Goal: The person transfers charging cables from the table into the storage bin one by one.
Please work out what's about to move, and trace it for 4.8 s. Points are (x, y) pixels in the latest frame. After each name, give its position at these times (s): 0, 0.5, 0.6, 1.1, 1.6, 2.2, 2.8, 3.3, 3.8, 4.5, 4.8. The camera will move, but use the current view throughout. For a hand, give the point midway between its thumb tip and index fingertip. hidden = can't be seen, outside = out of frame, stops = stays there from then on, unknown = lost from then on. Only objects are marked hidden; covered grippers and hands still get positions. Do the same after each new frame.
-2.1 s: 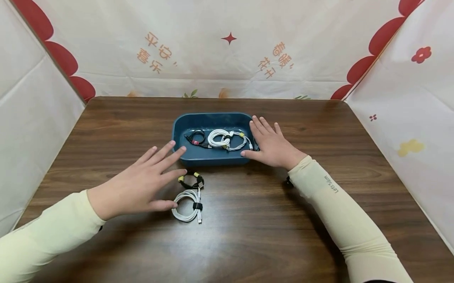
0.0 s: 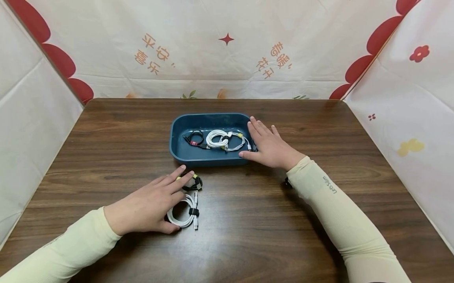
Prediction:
coiled white cable with black strap: (183, 211) (187, 199) (188, 194) (202, 157) (221, 137) (232, 142) (237, 146) (232, 146) stops
left hand: (187, 214) (194, 201) (194, 198) (207, 162) (228, 137) (240, 143) (243, 147) (234, 139) (212, 156) (197, 181) (197, 183)

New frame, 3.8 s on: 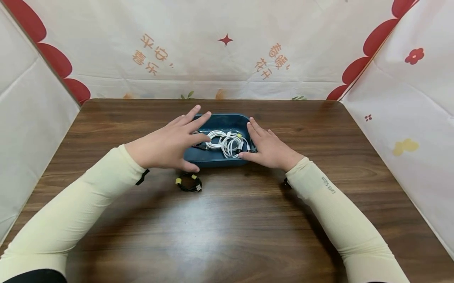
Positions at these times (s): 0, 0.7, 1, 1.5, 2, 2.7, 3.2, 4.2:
coiled black cable with yellow ties: (189, 182) (189, 182) (189, 182) (187, 185) (186, 185) (196, 170) (203, 141) (213, 145)
left hand: (212, 157) (197, 182) (197, 184) (195, 188) (194, 188) (205, 174) (212, 147) (219, 150)

